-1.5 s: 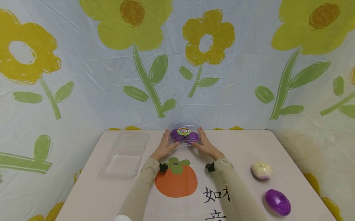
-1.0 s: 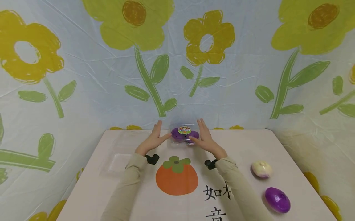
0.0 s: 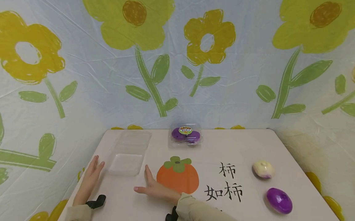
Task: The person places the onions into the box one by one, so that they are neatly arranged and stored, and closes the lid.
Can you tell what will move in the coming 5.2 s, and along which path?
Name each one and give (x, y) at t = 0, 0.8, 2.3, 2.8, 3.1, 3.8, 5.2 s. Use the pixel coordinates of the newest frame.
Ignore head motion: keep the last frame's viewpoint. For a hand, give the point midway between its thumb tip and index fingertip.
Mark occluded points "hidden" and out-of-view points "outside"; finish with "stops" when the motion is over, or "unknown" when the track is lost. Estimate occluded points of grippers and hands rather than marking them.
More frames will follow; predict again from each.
clear plastic clamshell box without label: (129, 155) (129, 157) (150, 181) (165, 181) (175, 180) (187, 176) (186, 174)
left hand: (99, 159) (105, 166) (130, 195) (147, 195) (157, 195) (172, 190) (171, 186)
right hand: (141, 176) (138, 179) (171, 198) (192, 194) (200, 197) (212, 194) (211, 191)

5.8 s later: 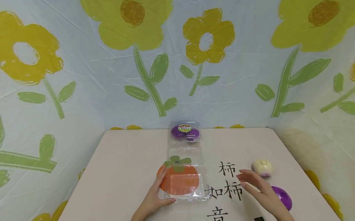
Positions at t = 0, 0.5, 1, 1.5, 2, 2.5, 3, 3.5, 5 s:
purple onion: (282, 198) (282, 198) (279, 198) (277, 197) (269, 192) (256, 183) (242, 174) (224, 165) (181, 179)
right hand: (242, 178) (289, 183) (277, 194) (276, 195) (269, 190) (256, 182) (241, 173) (223, 165) (179, 180)

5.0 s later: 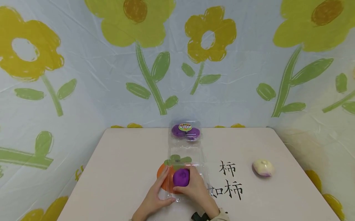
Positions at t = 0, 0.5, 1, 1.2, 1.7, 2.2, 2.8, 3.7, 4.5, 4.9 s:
white onion with purple patch: (263, 168) (263, 168) (263, 168) (263, 168) (263, 168) (263, 168) (264, 167) (264, 167) (261, 156) (250, 154)
right hand: (180, 178) (177, 182) (184, 177) (191, 175) (223, 163) (262, 155) (274, 165) (269, 167) (266, 156) (254, 156)

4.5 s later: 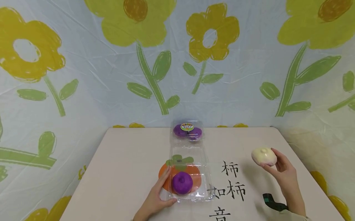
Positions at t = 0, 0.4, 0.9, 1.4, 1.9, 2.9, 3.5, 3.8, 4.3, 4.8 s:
clear plastic clamshell box without label: (189, 174) (189, 174) (189, 174) (189, 174) (189, 174) (189, 174) (189, 175) (190, 176) (190, 174) (191, 181)
white onion with purple patch: (264, 157) (253, 155) (232, 163) (210, 176) (203, 184) (202, 187) (202, 187) (203, 190) stops
right hand: (269, 156) (257, 157) (235, 164) (211, 176) (202, 186) (211, 171) (210, 168) (211, 171) stops

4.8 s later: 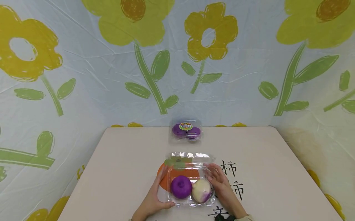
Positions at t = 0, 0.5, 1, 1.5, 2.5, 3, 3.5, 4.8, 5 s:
left hand: (170, 186) (172, 192) (170, 190) (167, 191) (173, 209) (174, 209) (174, 209) (164, 186) (167, 189)
right hand: (209, 172) (209, 174) (212, 173) (213, 185) (210, 208) (210, 206) (211, 207) (216, 184) (213, 186)

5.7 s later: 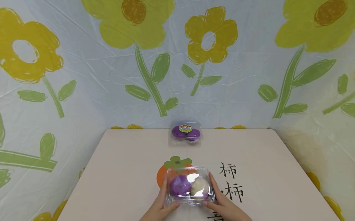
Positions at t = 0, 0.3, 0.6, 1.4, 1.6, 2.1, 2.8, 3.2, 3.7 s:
clear plastic clamshell box without label: (189, 185) (189, 183) (189, 179) (189, 167) (188, 164) (188, 159) (187, 157) stops
purple onion: (180, 186) (180, 183) (181, 180) (181, 168) (181, 165) (180, 160) (180, 157) stops
white onion with purple patch: (200, 188) (200, 185) (200, 181) (199, 169) (198, 166) (198, 161) (197, 158) stops
left hand: (173, 189) (173, 186) (173, 182) (174, 169) (174, 166) (174, 161) (173, 157) stops
right hand: (208, 187) (208, 184) (207, 180) (206, 167) (206, 164) (205, 158) (203, 156) stops

